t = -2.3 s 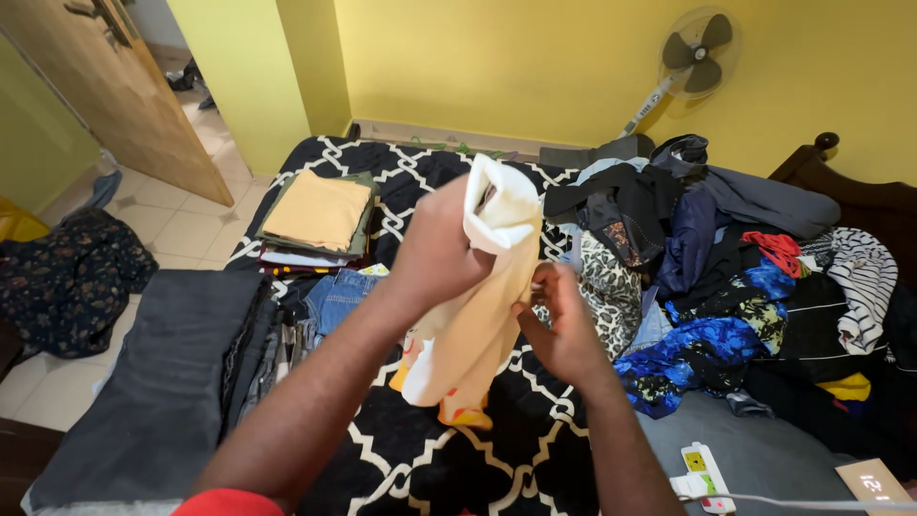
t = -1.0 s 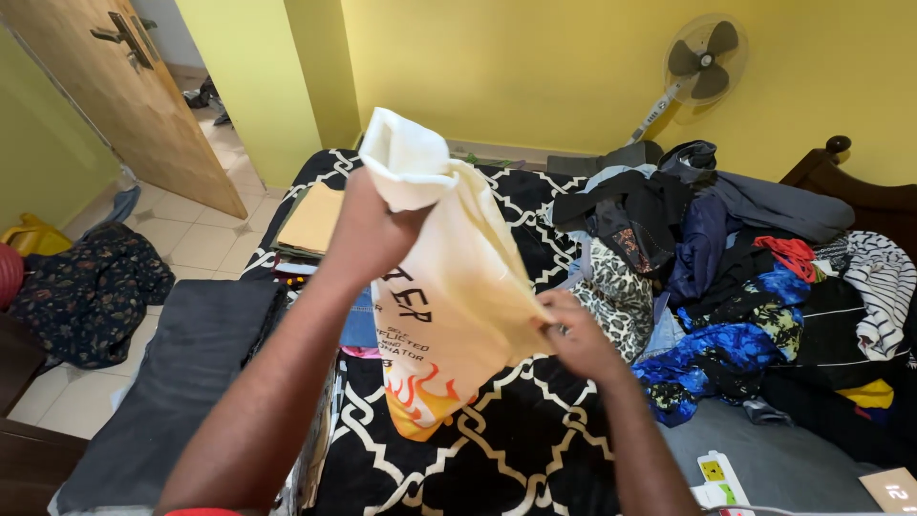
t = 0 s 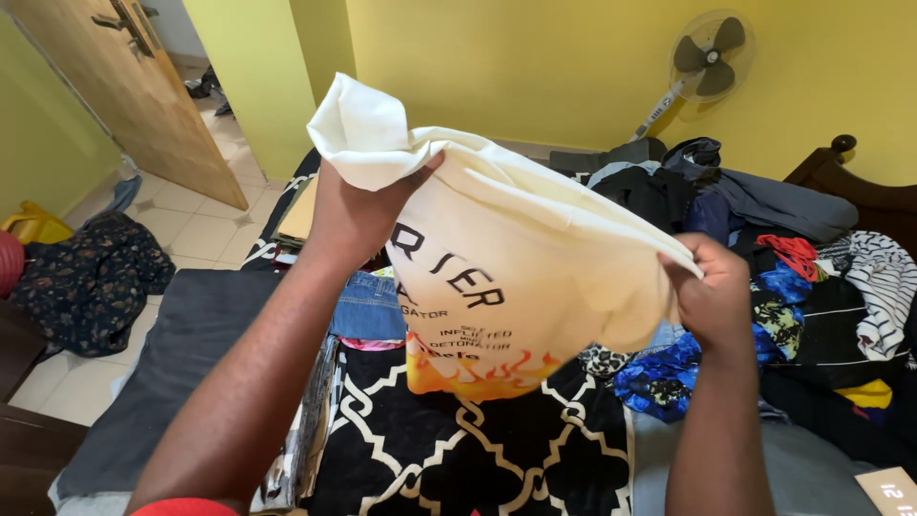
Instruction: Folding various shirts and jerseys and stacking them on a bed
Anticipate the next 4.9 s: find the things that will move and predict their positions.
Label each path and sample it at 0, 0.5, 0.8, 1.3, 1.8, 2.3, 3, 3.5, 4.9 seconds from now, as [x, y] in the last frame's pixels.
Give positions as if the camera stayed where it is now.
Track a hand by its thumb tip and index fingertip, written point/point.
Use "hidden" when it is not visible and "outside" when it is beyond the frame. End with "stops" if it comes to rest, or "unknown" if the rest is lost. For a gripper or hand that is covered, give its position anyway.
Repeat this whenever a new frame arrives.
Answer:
white T-shirt with flame print: [494, 272] [504, 294] [519, 243] [507, 277] [477, 396] [471, 392] [458, 388] [464, 384] [472, 380]
left hand: [435, 158]/[405, 140] [469, 143]/[449, 134] [491, 99]/[477, 94] [423, 288]/[412, 266] [393, 507]/[396, 487] [413, 476]/[442, 465] [436, 493]/[439, 507] [389, 492]/[382, 492] [403, 365]/[418, 388]
right hand: [655, 258]/[656, 256] [652, 230]/[647, 237] [660, 180]/[658, 185] [619, 318]/[612, 316] [543, 515]/[528, 496] [538, 478]/[560, 473] [449, 463]/[449, 445] outside/[432, 463] [491, 412]/[507, 401]

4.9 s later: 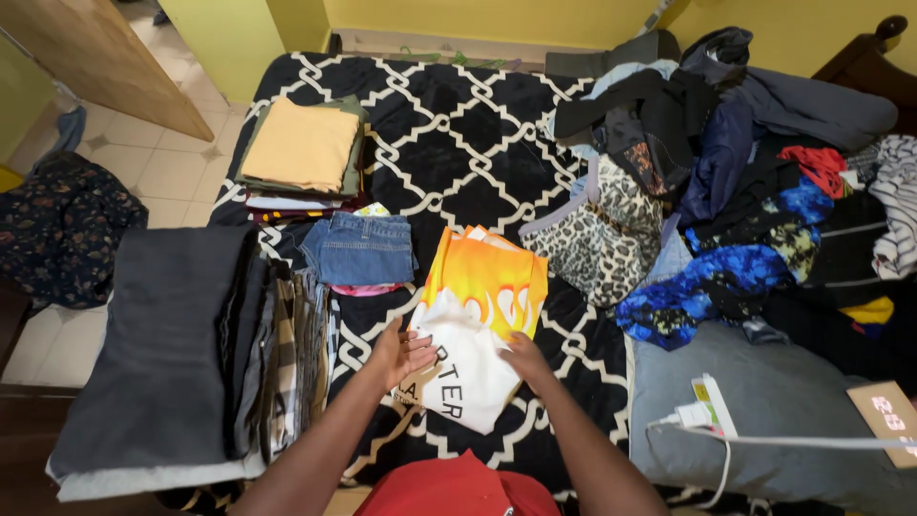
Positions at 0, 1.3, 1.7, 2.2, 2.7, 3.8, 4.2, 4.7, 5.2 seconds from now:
white T-shirt with flame print: [473, 324] [472, 309] [472, 312] [462, 350] [468, 332] [463, 328] [451, 354] [445, 328] [383, 228]
left hand: [398, 317]/[416, 338] [427, 365]/[415, 364] [433, 368]/[435, 364] [429, 359]/[439, 380] [419, 320]/[426, 336] [442, 333]/[442, 330] [427, 353]/[444, 357] [432, 341]/[456, 327] [387, 245]/[387, 237]
right hand: [494, 353]/[509, 339] [447, 398]/[487, 353] [464, 393]/[444, 364] [464, 417]/[435, 400] [487, 316]/[513, 293] [496, 339]/[495, 336] [484, 358]/[474, 351] [469, 320]/[461, 317] [414, 208]/[415, 198]

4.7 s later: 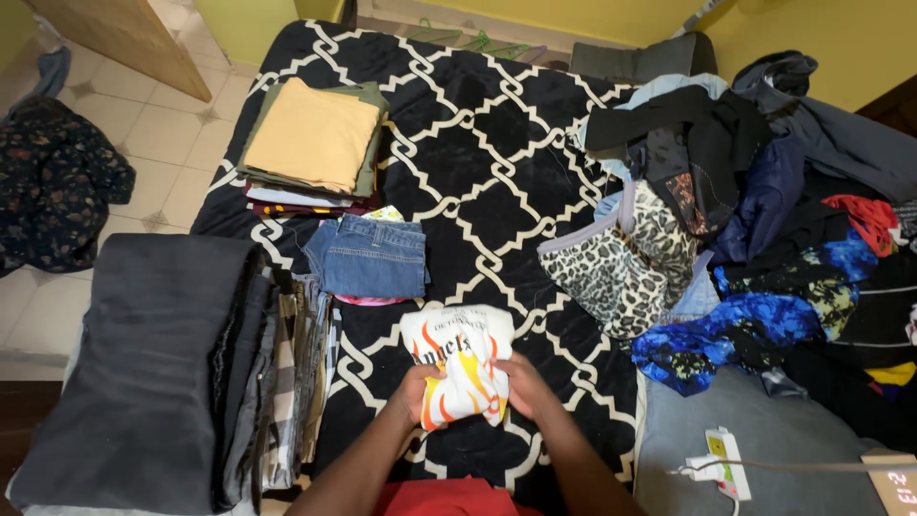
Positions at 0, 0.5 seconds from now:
white T-shirt with flame print: [458, 363] [401, 246]
left hand: [444, 378]/[468, 360] [404, 266]/[403, 254]
right hand: [487, 360]/[477, 352] [440, 231]/[440, 217]

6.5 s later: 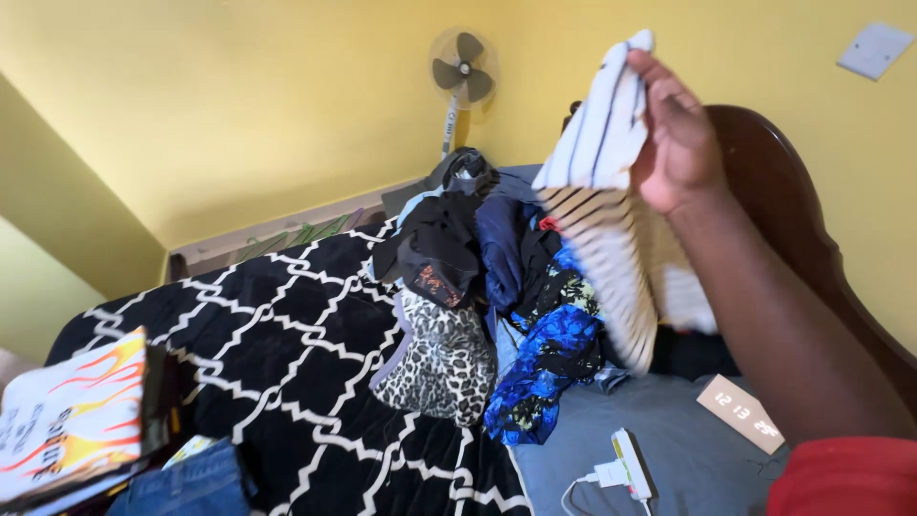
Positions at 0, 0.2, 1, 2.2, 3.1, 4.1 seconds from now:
white striped long-sleeve shirt: [609, 215] [472, 366] [276, 468] outside outside outside
right hand: [651, 99]/[630, 69] [545, 155]/[512, 119] [538, 439]/[521, 442] outside outside outside

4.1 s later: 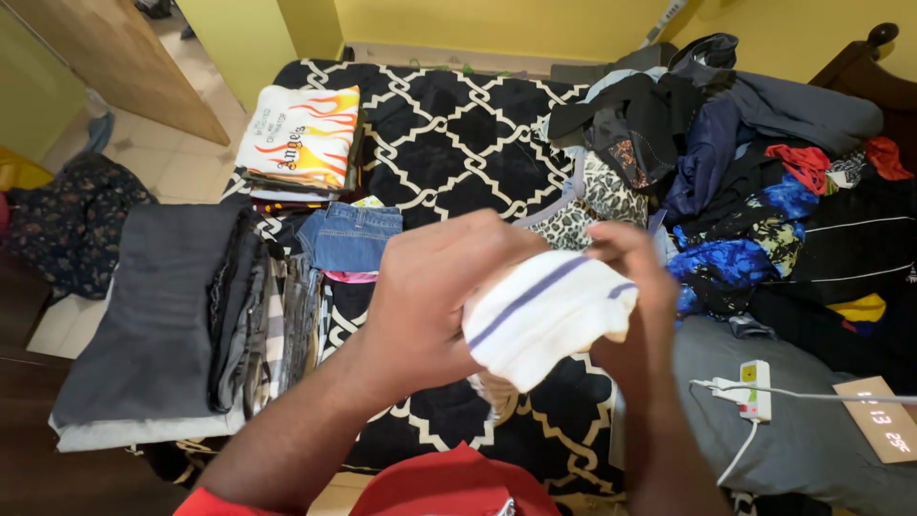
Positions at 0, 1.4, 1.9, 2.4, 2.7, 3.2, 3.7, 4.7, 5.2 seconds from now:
white striped long-sleeve shirt: [537, 318] [569, 367] [461, 288] [459, 300] [457, 302] [454, 306] [461, 295] [461, 284] [464, 294]
left hand: [553, 299]/[548, 260] [373, 338]/[368, 333] [425, 244]/[411, 236] [414, 379]/[416, 377] [387, 402]/[390, 404] [373, 420]/[376, 420] [361, 390]/[366, 390] [431, 375]/[423, 376] [434, 370]/[424, 365]
right hand: [593, 264]/[588, 233] [717, 347]/[721, 343] [565, 283]/[573, 274] [479, 389]/[476, 383] [537, 372]/[536, 368] [591, 318]/[587, 319] [590, 248]/[601, 238] [448, 390]/[434, 380] [570, 309]/[595, 307]

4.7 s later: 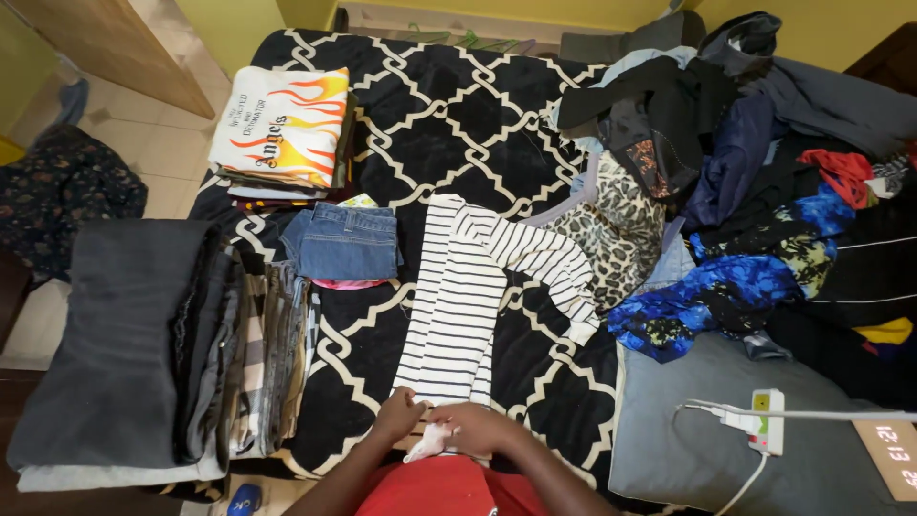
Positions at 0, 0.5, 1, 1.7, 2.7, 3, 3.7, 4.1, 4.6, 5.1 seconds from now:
white striped long-sleeve shirt: [458, 308] [461, 311] [461, 295] [475, 276] [450, 320] [442, 340] [444, 332] [441, 331] [440, 344] [436, 343]
left hand: [424, 401]/[416, 399] [428, 393]/[417, 386] [449, 300]/[435, 294] [472, 222]/[453, 224] [417, 413]/[413, 412] [412, 417]/[408, 417] [421, 427]/[410, 419] [402, 430]/[381, 407] [405, 453]/[405, 441] [402, 436]/[405, 436]
right hand: [441, 437]/[426, 421] [575, 326]/[603, 323] [592, 322]/[594, 322] [636, 318]/[623, 305] [610, 273]/[616, 253] [530, 257]/[530, 230] [458, 439]/[462, 439] [465, 426]/[484, 423] [463, 465]/[476, 445] [422, 470]/[416, 436]

